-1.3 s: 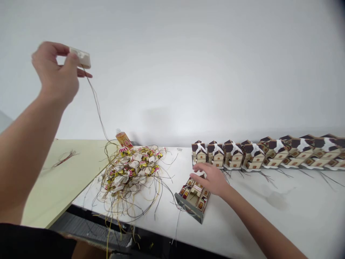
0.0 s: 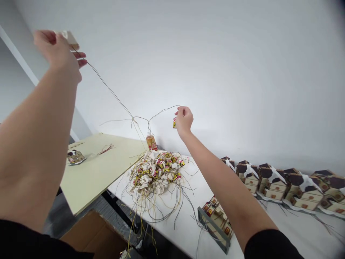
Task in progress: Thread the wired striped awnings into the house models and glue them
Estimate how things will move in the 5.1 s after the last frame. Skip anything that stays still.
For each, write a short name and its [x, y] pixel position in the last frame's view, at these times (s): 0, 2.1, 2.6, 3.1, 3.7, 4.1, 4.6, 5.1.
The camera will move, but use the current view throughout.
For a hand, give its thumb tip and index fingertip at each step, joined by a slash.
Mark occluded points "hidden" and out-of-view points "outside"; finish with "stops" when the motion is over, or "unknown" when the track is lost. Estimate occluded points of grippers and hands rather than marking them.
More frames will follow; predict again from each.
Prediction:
miniature house model with gray base: [217, 222] [217, 222] [217, 222] [217, 222] [217, 222] [217, 222] [217, 222] [216, 213]
wired red-striped awning: [176, 122] hidden hidden hidden hidden hidden hidden [240, 245]
right hand: [182, 109]/[177, 110] [172, 128]/[169, 135] [169, 152]/[170, 149] [218, 150]/[217, 147] [276, 180]/[278, 186] [263, 188]/[265, 194] [235, 203]/[238, 210] [223, 197]/[223, 189]

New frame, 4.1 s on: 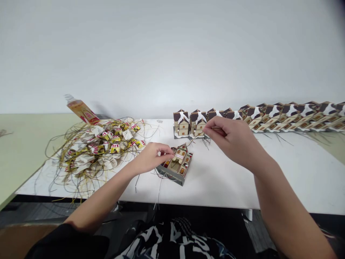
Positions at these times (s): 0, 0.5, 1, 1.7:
wired red-striped awning: hidden hidden [188, 184] [195, 173]
left hand: [174, 157]/[173, 160] [166, 178]/[163, 179] [164, 177]/[165, 186] [162, 178]/[159, 181]
right hand: [206, 131]/[208, 136] [185, 152]/[187, 157] [173, 151]/[174, 144] [192, 178]/[192, 167]

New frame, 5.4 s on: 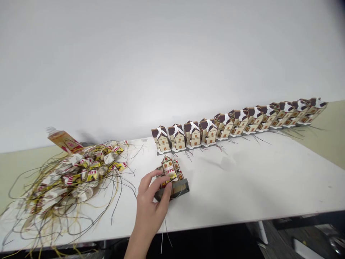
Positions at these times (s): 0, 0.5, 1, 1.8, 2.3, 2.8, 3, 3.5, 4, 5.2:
miniature house model with gray base: [172, 178] [171, 176] [170, 177] [168, 175] [167, 175] [167, 174] [166, 174] [167, 175] [171, 177] [172, 178]
wired red-striped awning: [170, 174] [170, 175] [167, 174] [160, 182] [160, 183] [159, 183] [158, 182] [161, 180] [171, 175] [171, 174]
white glue bottle: [227, 163] [227, 163] [211, 158] [204, 167] [204, 165] [198, 166] [196, 169] [208, 164] [232, 173] [225, 163]
left hand: [167, 184]/[170, 180] [172, 180]/[172, 166] [167, 179]/[169, 167] [162, 193]/[162, 177] [161, 197]/[163, 178] [160, 195]/[162, 175] [159, 194]/[162, 175] [164, 189]/[166, 174] [176, 180]/[174, 170] [172, 180]/[172, 173]

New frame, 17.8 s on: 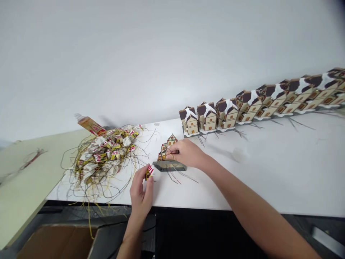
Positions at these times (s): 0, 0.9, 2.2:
wired red-striped awning: [149, 172] [146, 172] [144, 177]
left hand: [150, 177]/[148, 165] [149, 175]/[147, 166] [145, 182]/[147, 171]
right hand: [168, 156]/[175, 160] [177, 164]/[166, 156] [191, 195]/[189, 200]

